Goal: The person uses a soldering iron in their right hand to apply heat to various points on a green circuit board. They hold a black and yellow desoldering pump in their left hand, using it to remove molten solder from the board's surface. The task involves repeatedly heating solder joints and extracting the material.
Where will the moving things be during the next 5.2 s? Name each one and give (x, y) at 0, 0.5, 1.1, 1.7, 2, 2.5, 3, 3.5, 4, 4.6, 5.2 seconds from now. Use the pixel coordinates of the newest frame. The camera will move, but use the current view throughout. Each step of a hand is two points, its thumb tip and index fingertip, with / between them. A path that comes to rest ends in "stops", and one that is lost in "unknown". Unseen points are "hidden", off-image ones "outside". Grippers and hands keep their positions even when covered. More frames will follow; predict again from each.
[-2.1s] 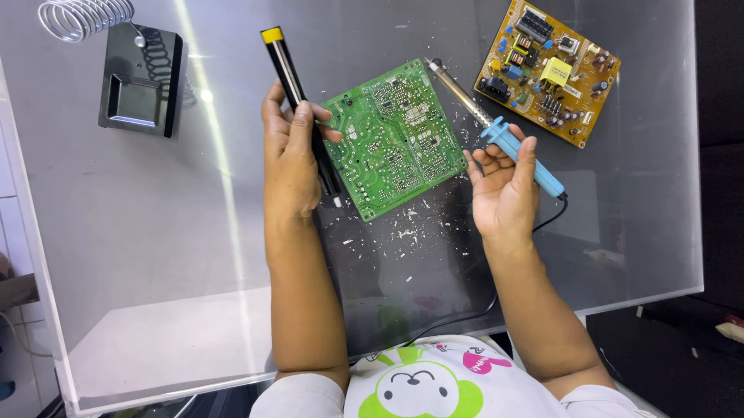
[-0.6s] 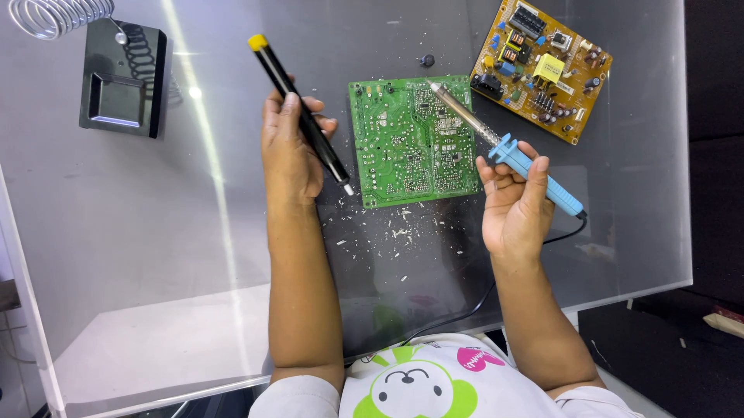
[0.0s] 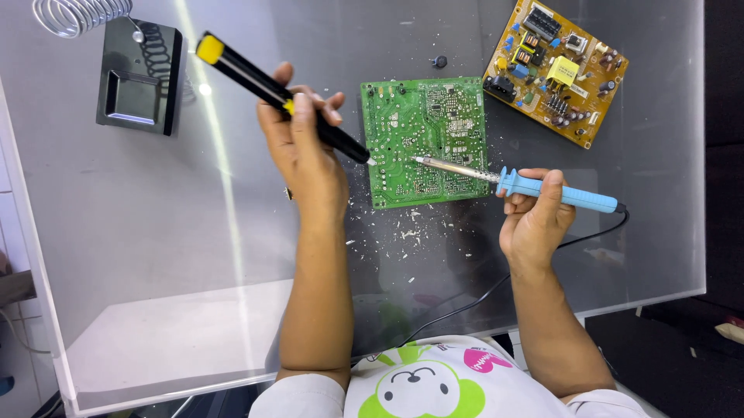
black and yellow desoldering pump: (291, 103) (321, 106) (342, 109) (366, 116) (370, 117) (392, 118) (253, 167) (260, 152) (294, 143) (322, 129) (341, 126)
soldering iron with blue handle: (510, 183) (510, 183) (508, 189) (490, 214) (487, 218) (513, 206) (480, 219) (478, 217) (478, 215) (463, 223) (465, 223)
left hand: (300, 101)/(286, 73) (338, 102)/(325, 75) (358, 105)/(347, 77) (385, 112)/(373, 81) (390, 113)/(375, 82) (414, 126)/(411, 95) (176, 183)/(281, 190) (225, 149)/(253, 129) (264, 138)/(295, 122) (325, 117)/(325, 101) (361, 116)/(352, 98)
right hand: (558, 173)/(524, 178) (553, 172)/(524, 178) (537, 183)/(522, 184) (505, 219)/(501, 213) (499, 225)/(495, 218) (539, 216)/(530, 200) (500, 227)/(492, 216) (500, 224)/(492, 214) (499, 224)/(490, 214) (467, 240)/(465, 231) (471, 239)/(471, 230)

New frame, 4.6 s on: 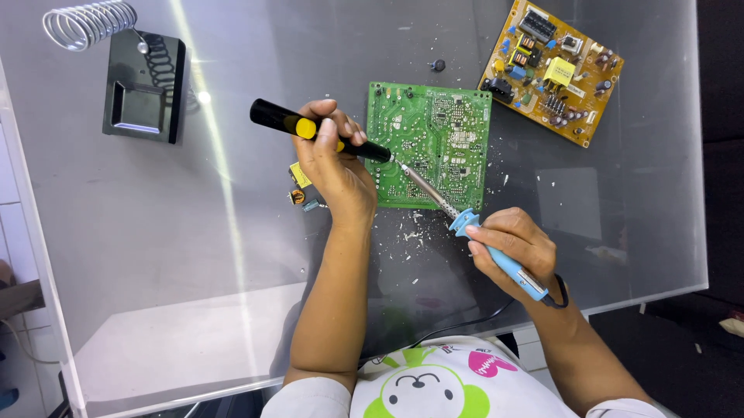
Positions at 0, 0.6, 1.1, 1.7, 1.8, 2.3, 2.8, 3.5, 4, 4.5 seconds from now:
black and yellow desoldering pump: (325, 135) (344, 131) (377, 121) (292, 153) (291, 151) (315, 155) (288, 157) (326, 117) (296, 108) (274, 144)
soldering iron with blue handle: (466, 224) (468, 223) (535, 195) (538, 158) (514, 162) (494, 166) (500, 159) (503, 177) (501, 174) (496, 175)
left hand: (328, 123)/(328, 107) (364, 121)/(354, 103) (402, 127)/(403, 100) (267, 137)/(297, 126) (265, 138)/(279, 116) (254, 159)/(321, 129) (250, 154)/(257, 126) (336, 102)/(310, 68) (310, 102)/(288, 71) (192, 179)/(295, 159)
right hand: (471, 240)/(469, 232) (474, 239)/(474, 231) (589, 186)/(551, 182) (591, 138)/(553, 151) (563, 143)/(525, 151) (535, 147)/(504, 153) (545, 155)/(515, 147) (554, 161)/(517, 172) (551, 160)/(515, 169) (545, 162)/(509, 168)

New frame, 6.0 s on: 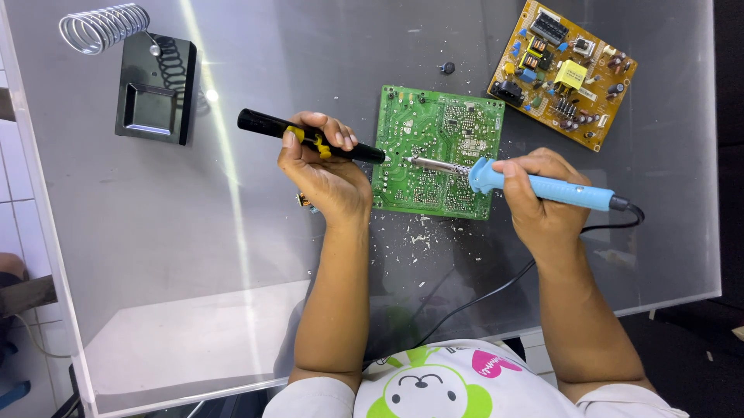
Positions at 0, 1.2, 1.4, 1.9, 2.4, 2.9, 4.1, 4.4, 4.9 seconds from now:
black and yellow desoldering pump: (314, 138) (342, 136) (371, 125) (252, 210) (310, 162) (331, 114) (320, 143) (327, 141) (333, 137)
soldering iron with blue handle: (486, 176) (497, 181) (551, 166) (417, 188) (599, 156) (512, 191) (500, 194) (496, 195) (489, 207)
left hand: (287, 136)/(319, 124) (334, 127)/(348, 116) (398, 129)/(387, 102) (203, 289)/(285, 186) (234, 183)/(336, 165) (342, 127)/(342, 90) (290, 139)/(322, 127) (300, 137)/(330, 126) (310, 132)/(339, 118)
right hand: (508, 158)/(501, 168) (517, 175)/(509, 172) (600, 165)/(571, 163) (421, 223)/(434, 200) (610, 179)/(618, 162) (552, 189)/(529, 189) (534, 191)/(517, 186) (521, 193)/(512, 189) (506, 207)/(504, 207)

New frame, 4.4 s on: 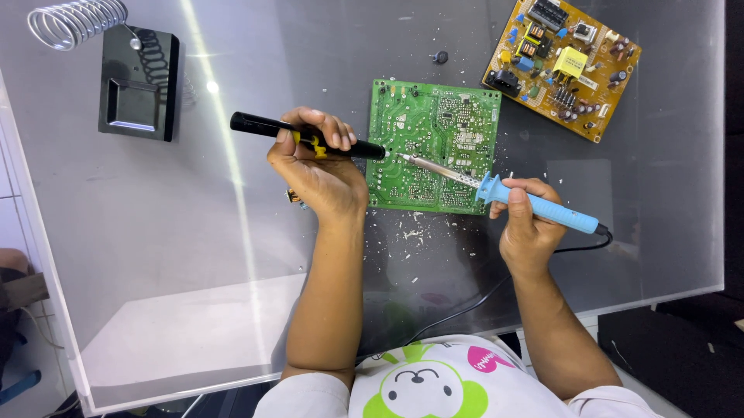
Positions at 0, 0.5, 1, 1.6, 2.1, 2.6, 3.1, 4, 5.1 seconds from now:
black and yellow desoldering pump: (312, 137) (317, 133) (330, 125) (393, 118) (268, 158) (290, 143) (309, 137) (321, 134) (348, 129)
soldering iron with blue handle: (491, 189) (482, 203) (475, 210) (526, 188) (506, 199) (502, 201) (500, 200) (498, 204) (491, 213)
left hand: (283, 133)/(315, 121) (293, 128)/(323, 112) (340, 117)/(340, 101) (418, 125)/(417, 94) (212, 153)/(283, 163) (253, 139)/(291, 130) (282, 132)/(315, 124) (295, 128)/(327, 119) (342, 122)/(362, 108)
right hand: (515, 187)/(507, 183) (498, 203)/(497, 202) (485, 219)/(484, 215) (557, 197)/(544, 184) (544, 199)/(524, 197) (538, 201)/(520, 195) (534, 201)/(517, 194) (520, 208)/(509, 201) (508, 221)/(503, 209)

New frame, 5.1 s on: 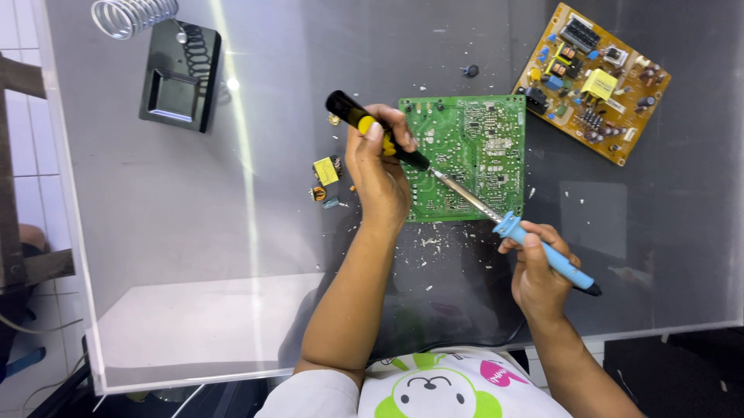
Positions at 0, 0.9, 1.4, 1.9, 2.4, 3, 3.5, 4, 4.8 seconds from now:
black and yellow desoldering pump: (380, 134) (308, 157) (325, 145) (344, 139) (352, 137) (359, 134) (365, 131) (373, 130) (339, 155)
soldering iron with blue handle: (509, 228) (524, 226) (523, 224) (521, 224) (520, 225) (519, 227) (509, 230) (509, 229) (563, 196)
green circuit board: (462, 158) (462, 158) (462, 158) (462, 158) (462, 158) (462, 158) (468, 159) (472, 162) (441, 164)
left hand: (376, 126)/(395, 114) (231, 156)/(325, 181) (290, 135)/(317, 132) (321, 132)/(350, 130) (330, 128)/(360, 123) (339, 125)/(368, 118) (356, 126)/(370, 110) (381, 126)/(375, 102) (242, 188)/(351, 175)
right hand: (527, 237)/(522, 224) (551, 236)/(541, 226) (547, 235)/(537, 222) (547, 233)/(537, 220) (546, 235)/(538, 224) (539, 237)/(535, 228) (510, 244)/(519, 236) (515, 240)/(519, 233) (603, 209)/(580, 199)

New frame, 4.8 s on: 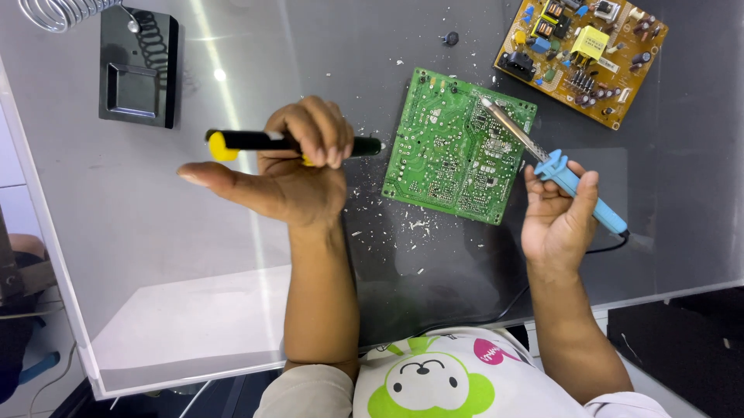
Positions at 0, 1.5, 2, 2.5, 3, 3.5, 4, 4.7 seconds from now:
black and yellow desoldering pump: (298, 144) (349, 95) (353, 97) (364, 99) (390, 101) (403, 106) (423, 112) (251, 135)
soldering iron with blue handle: (553, 167) (542, 165) (543, 160) (548, 156) (545, 173) (537, 202) (572, 187) (522, 156)
green circuit board: (459, 145) (459, 145) (459, 145) (459, 145) (459, 145) (459, 145) (459, 145) (402, 137)
left hand: (193, 189)/(314, 165) (373, 95)/(349, 44) (377, 97)/(356, 48) (393, 100)/(370, 49) (418, 110)/(401, 53) (429, 117)/(414, 58) (450, 125)/(449, 82) (209, 119)/(248, 97)
right hand: (594, 178)/(571, 169) (590, 140)/(557, 160) (587, 133)/(557, 156) (579, 126)/(565, 147) (561, 156)/(562, 164) (548, 201)/(552, 199) (614, 182)/(591, 186) (568, 163)/(541, 157)

